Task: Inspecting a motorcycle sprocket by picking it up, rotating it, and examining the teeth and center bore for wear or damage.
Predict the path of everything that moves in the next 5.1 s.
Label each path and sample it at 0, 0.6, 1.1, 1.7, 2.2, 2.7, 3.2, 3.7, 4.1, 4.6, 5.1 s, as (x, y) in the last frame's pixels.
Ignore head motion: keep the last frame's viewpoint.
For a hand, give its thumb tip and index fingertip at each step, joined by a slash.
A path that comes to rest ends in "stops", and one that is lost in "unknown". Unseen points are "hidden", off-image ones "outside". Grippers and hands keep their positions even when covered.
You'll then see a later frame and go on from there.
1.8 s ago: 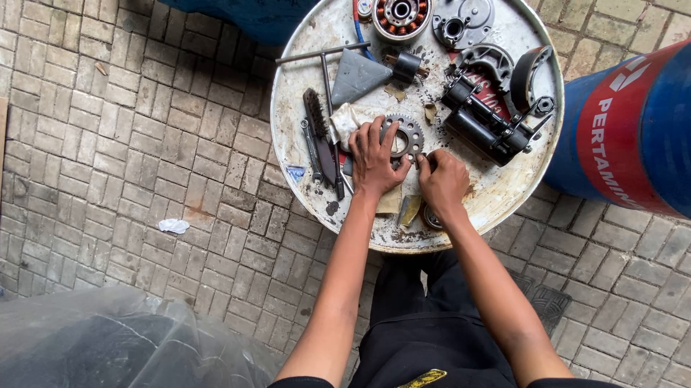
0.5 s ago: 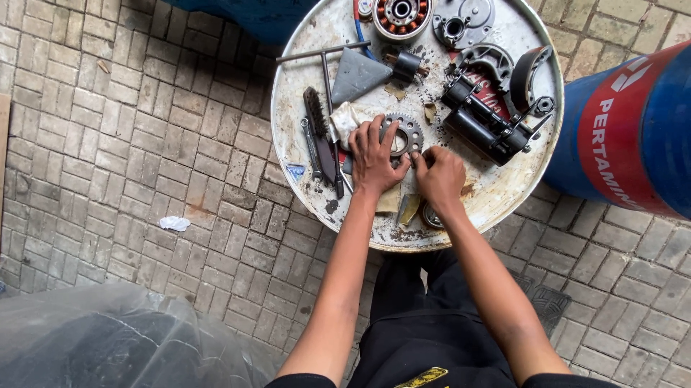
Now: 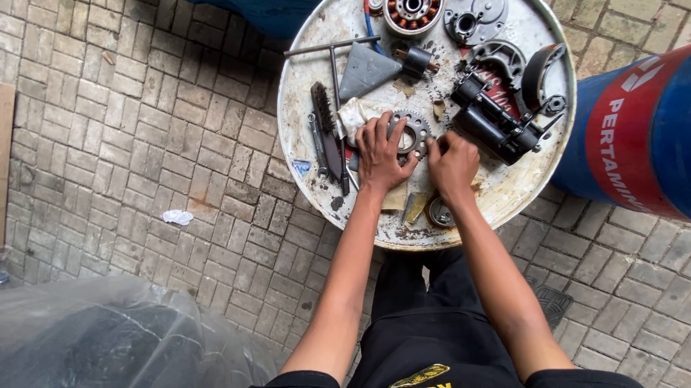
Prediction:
small dark piece of sandpaper: (439, 142) (440, 138) (438, 152) (433, 156) (438, 149) (440, 151) (440, 137) (433, 150) (435, 141) (429, 160) (430, 137)
right hand: (427, 145)/(433, 150) (429, 139)/(436, 145) (425, 155)/(432, 162) (422, 157)/(430, 163) (432, 147)/(434, 157) (429, 153)/(436, 160) (430, 135)/(436, 144) (426, 147)/(435, 154) (427, 139)/(437, 147) (420, 156)/(430, 164) (422, 133)/(432, 141)

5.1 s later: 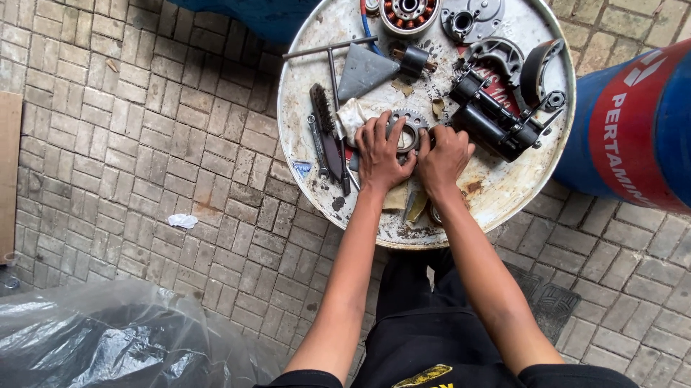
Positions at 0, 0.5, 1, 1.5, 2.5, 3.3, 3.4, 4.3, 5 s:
small dark piece of sandpaper: (429, 135) (428, 135) (433, 146) (437, 138) (431, 153) (429, 148) (423, 156) (427, 160) (426, 155)
right hand: (420, 131)/(431, 139) (419, 133)/(429, 140) (425, 143)/(435, 150) (428, 135)/(437, 142) (423, 150)/(430, 158) (429, 148)/(429, 147) (423, 157)/(422, 158) (420, 171)/(421, 160) (424, 160)/(422, 157)

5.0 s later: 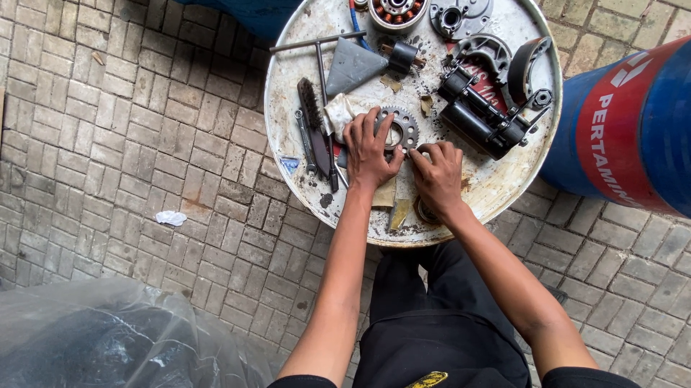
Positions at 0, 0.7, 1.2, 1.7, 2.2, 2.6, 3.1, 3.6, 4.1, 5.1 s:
small dark piece of sandpaper: (415, 152) (409, 151) (413, 148) (416, 145) (416, 152) (418, 148) (424, 142) (428, 141) (427, 140) (420, 131)
left hand: (397, 149)/(392, 116) (397, 149)/(393, 117) (397, 148)/(392, 115) (399, 146)/(392, 114) (399, 146)/(393, 114) (397, 148)/(392, 115) (398, 149)/(392, 117) (402, 146)/(387, 119) (405, 147)/(375, 128) (405, 143)/(378, 114)
right hand: (413, 157)/(411, 154) (413, 164)/(409, 159) (414, 159)/(411, 155) (420, 154)/(417, 151) (415, 162)/(413, 160) (423, 156)/(419, 155) (430, 149)/(423, 144) (432, 149)/(427, 141) (431, 147)/(427, 141) (419, 137)/(416, 133)

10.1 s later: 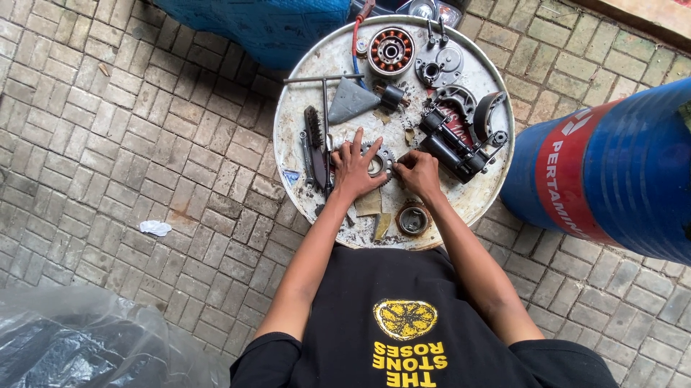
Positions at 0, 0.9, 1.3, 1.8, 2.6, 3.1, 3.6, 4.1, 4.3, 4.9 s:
left hand: (383, 176)/(382, 140) (391, 185)/(382, 137) (390, 184)/(383, 137) (390, 186)/(383, 138) (392, 186)/(382, 137) (392, 185)/(383, 137) stops

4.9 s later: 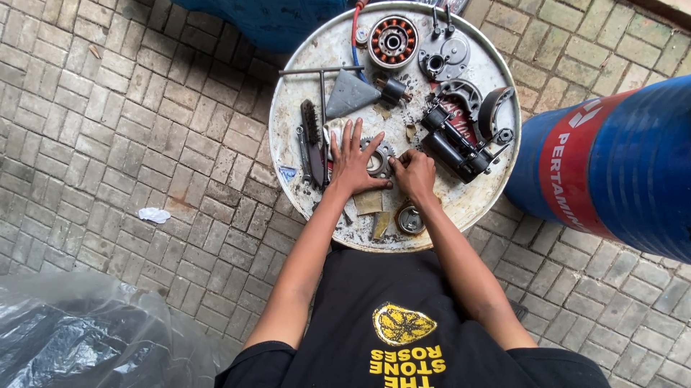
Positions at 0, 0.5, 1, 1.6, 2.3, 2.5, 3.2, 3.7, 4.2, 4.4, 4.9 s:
small dark piece of sandpaper: (397, 160) (394, 164) (395, 159) (394, 166) (394, 157) (393, 152) (392, 152) (391, 150) (389, 144) (389, 145) (392, 152)
right hand: (389, 162)/(396, 167) (386, 166)/(393, 169) (386, 162)/(392, 167) (385, 169)/(390, 174) (387, 160)/(392, 162) (386, 152)/(392, 154) (386, 155)/(392, 155) (385, 153)/(391, 152) (382, 147)/(389, 146) (381, 148)/(388, 146) (384, 155)/(391, 156)

